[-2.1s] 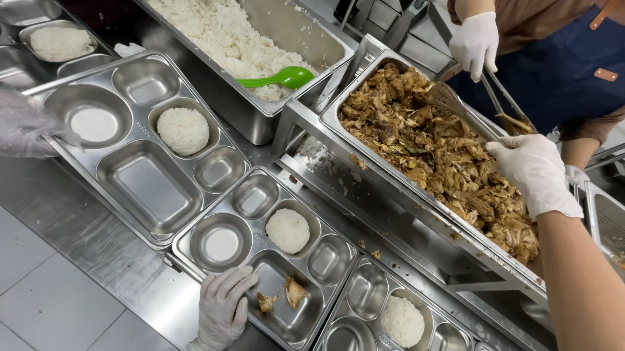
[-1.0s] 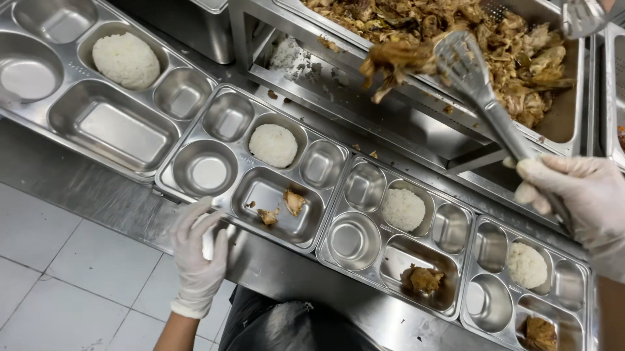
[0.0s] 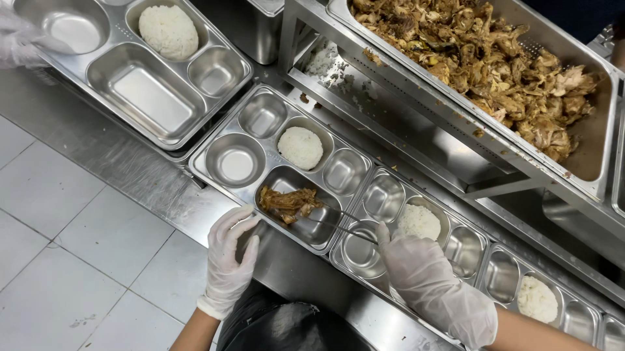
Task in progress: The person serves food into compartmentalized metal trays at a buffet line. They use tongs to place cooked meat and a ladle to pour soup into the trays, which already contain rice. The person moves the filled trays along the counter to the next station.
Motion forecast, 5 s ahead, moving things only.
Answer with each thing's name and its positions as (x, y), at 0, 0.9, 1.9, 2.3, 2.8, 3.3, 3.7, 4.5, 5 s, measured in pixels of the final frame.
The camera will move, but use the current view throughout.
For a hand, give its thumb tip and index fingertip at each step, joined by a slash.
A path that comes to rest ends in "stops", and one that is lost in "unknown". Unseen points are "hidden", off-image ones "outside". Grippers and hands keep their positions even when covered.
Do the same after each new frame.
metal tongs: (337, 220) (564, 92) (415, 255) (464, 301) (464, 275) (463, 246) (373, 207) (462, 8) outside
metal compartment tray: (281, 166) (281, 166) hidden hidden (420, 272) (426, 250) stops
metal compartment tray: (137, 68) (137, 68) (137, 68) (137, 68) (137, 68) (310, 203) (298, 190) stops
metal compartment tray: (415, 239) (415, 239) (436, 270) (497, 304) (533, 301) stops
left hand: (256, 241)/(256, 226) (216, 197)/(198, 195) unknown
right hand: (393, 250)/(384, 227) (592, 157)/(595, 148) (399, 304)/(425, 302) (462, 331)/(467, 342) unknown

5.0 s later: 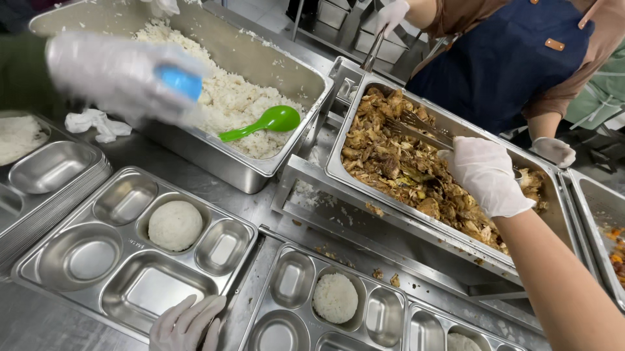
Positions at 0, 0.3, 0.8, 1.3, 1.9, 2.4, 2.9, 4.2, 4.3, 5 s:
metal tongs: (422, 132) (412, 131) (441, 151) outside (458, 157) (414, 116) (410, 162) (413, 112) (412, 115) (448, 121)
piece of cooked chicken: hidden hidden (403, 103) outside outside stops
piece of cooked chicken: hidden hidden hidden hidden hidden hidden (352, 148) (160, 306) stops
left hand: (217, 319)/(221, 304) (214, 318)/(220, 305) (206, 323)/(209, 308) (203, 320)/(212, 301) (208, 317)/(216, 299) (209, 320)/(216, 306) (211, 325)/(220, 316) (247, 328)/(261, 326) (246, 329)/(260, 326) (249, 340)/(259, 329)
right hand: (442, 158)/(460, 161) (436, 155)/(441, 163) (461, 188)/(457, 198) outside (469, 194)/(502, 205) (430, 135)/(449, 143) (433, 214)/(427, 211) (445, 133)/(445, 140) (442, 135)/(444, 144) (458, 148)/(458, 147)

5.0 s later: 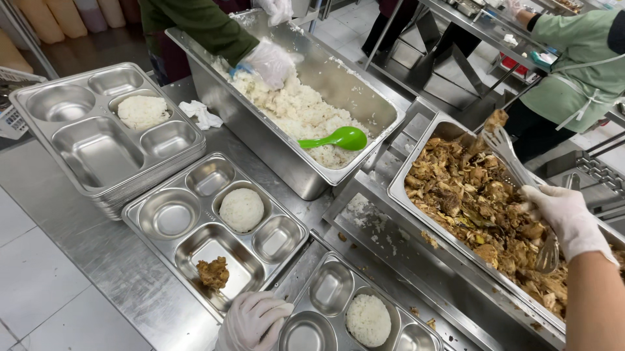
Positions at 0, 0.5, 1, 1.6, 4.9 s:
metal tongs: (516, 166) (319, 148) (135, 134) (488, 204) hidden
piece of cooked chicken: (495, 121) (259, 121) (63, 157) (112, 164) hidden
left hand: (281, 322)/(291, 315) (287, 317)/(294, 313) (286, 315)/(291, 313) (288, 319)/(295, 313) outside
right hand: (522, 195)/(522, 194) (349, 184)/(344, 175) (169, 163)/(188, 165) (493, 234)/(516, 235) unknown

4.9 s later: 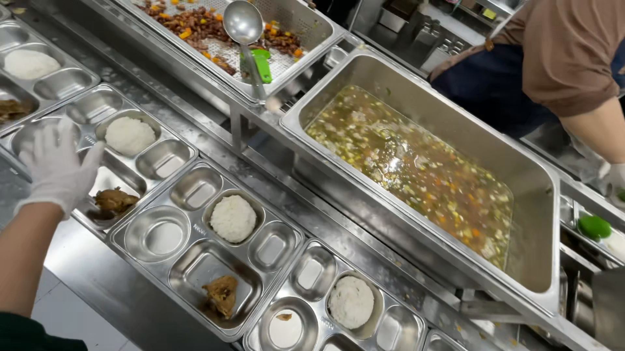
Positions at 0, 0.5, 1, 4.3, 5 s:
green plastic serving spoon: (257, 66) (265, 69) (281, 37) (532, 321) outside
metal compartment tray: (215, 249) (215, 249) (215, 249) (187, 220) (217, 230)
metal compartment tray: (112, 156) (96, 149) stops
left hand: (103, 148)/(75, 132) (279, 94)/(263, 118) (287, 54)/(269, 59) (197, 323)/(213, 321) outside

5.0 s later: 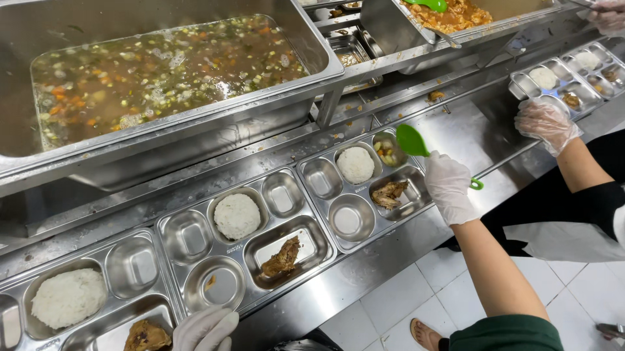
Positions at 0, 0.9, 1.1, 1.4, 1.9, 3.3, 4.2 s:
green plastic serving spoon: (425, 153) (478, 134) (387, 116) (235, 70) (197, 106) (182, 86) (321, 189)
metal compartment tray: (366, 185) (392, 157) (336, 169) stops
metal compartment tray: (83, 302) (39, 346) (55, 344) (75, 347) (77, 339) (87, 332) (76, 329)
left hand: (226, 333)/(237, 321) (177, 328)/(170, 311) outside outside outside/(71, 350) outside/(74, 343) outside/(72, 345)
right hand: (431, 162)/(439, 171) (464, 152)/(474, 161) (405, 134)/(414, 142) (258, 77)/(265, 70) (210, 107)/(219, 112) (210, 81)/(216, 87) (337, 198)/(344, 193)

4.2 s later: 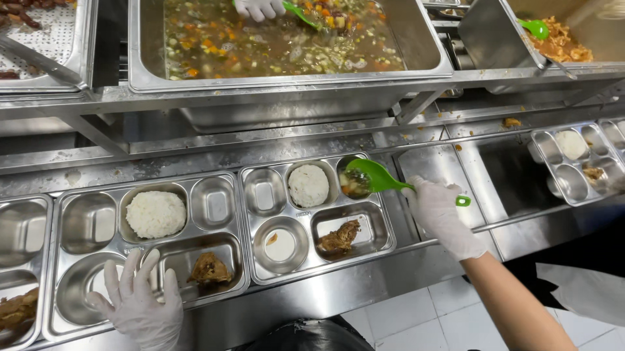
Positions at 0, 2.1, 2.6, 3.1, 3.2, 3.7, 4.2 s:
green plastic serving spoon: (391, 182) hidden (384, 156) (272, 22) (248, 26) (251, 60) (306, 44)
metal compartment tray: (148, 249) (313, 208) stops
left hand: (169, 273)/(154, 260) outside (15, 314)/outside unknown
right hand: (406, 195)/(413, 193) (261, 78)/(295, 91) (411, 153)/(409, 166) (294, 29)/(295, 26) (268, 35)/(270, 31) (274, 58)/(279, 69) (337, 51)/(338, 64)

